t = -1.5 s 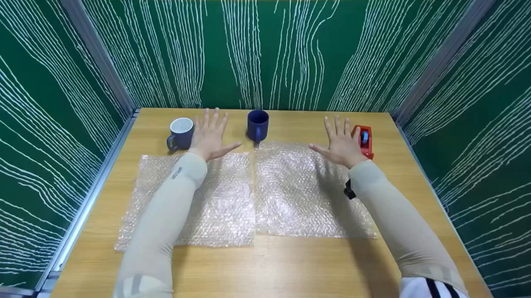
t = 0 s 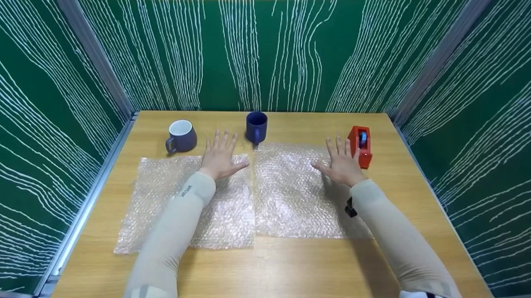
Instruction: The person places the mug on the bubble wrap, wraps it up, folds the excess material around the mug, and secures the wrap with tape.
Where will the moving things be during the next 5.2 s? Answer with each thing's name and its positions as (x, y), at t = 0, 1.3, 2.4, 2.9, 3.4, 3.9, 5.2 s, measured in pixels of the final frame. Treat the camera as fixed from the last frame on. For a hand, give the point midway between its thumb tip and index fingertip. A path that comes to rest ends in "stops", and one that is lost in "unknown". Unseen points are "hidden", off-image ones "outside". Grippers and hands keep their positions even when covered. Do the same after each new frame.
clear bubble wrap sheet: (307, 190) (307, 190) (307, 190) (305, 190) (304, 194) (302, 197) (286, 203)
left hand: (253, 147) (259, 153) (269, 166) (272, 166) (270, 163) (265, 163) (246, 176)
right hand: (331, 148) (344, 151) (354, 165) (355, 168) (355, 171) (357, 173) (336, 168)

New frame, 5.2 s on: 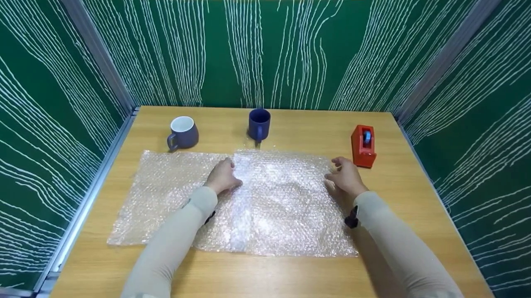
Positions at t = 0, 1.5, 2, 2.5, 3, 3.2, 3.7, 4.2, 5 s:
left hand: (248, 174) (266, 149) (270, 140) (271, 135) (274, 137) (274, 138) (274, 138) (271, 142) (255, 141)
right hand: (339, 167) (318, 186) stops

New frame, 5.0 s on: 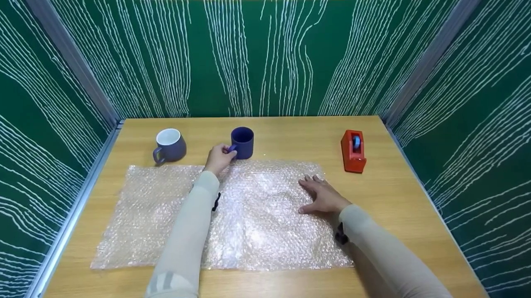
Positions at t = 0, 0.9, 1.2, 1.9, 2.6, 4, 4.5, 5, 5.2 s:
dark blue mug: (242, 142) (240, 144) (240, 144) (240, 140) (249, 146) (281, 187) (282, 192) stops
left hand: (245, 150) (250, 140) (252, 139) (251, 133) (261, 140) (294, 182) (295, 189) stops

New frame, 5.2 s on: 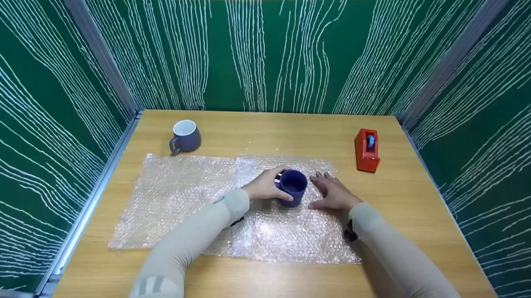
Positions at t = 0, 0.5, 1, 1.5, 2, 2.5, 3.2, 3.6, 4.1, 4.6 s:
left hand: (304, 184) (288, 175) (264, 165) (254, 161) (253, 161) (254, 155) (265, 150) (273, 149) (286, 151) (293, 161)
right hand: (321, 190) (321, 188) (315, 185) (305, 183) (302, 183) (302, 183) (302, 184) (302, 183) (298, 175) (306, 171)

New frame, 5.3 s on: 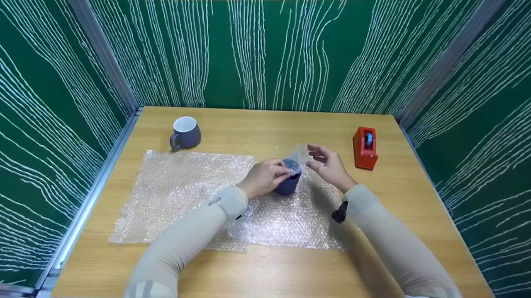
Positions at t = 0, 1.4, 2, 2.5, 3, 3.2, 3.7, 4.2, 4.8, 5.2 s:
left hand: (303, 173) (298, 159) (297, 161) (298, 165) (295, 165) (294, 163) stops
right hand: (317, 154) (308, 159) (309, 159) (308, 159) (311, 157) (316, 156) (321, 160) (324, 174) (329, 196) (339, 209)

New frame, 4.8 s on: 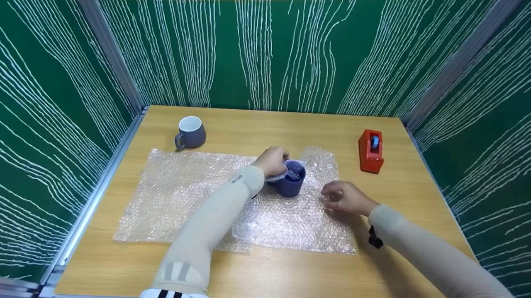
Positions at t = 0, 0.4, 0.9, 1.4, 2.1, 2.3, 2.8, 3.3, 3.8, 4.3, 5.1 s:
clear bubble wrap sheet: (289, 199) (289, 200) (288, 200) (288, 200) (288, 200) (288, 200) (285, 200) (282, 199) (281, 199) (280, 198) (279, 195)
left hand: (295, 166) (295, 166) (295, 166) (294, 166) (295, 166) (295, 165) (296, 166) (300, 164) (297, 165) (302, 178) (288, 170)
right hand: (334, 199) (343, 212) (353, 218) (349, 219) (344, 196) (341, 190) (332, 178) (327, 166) (323, 162) (318, 157) (315, 154)

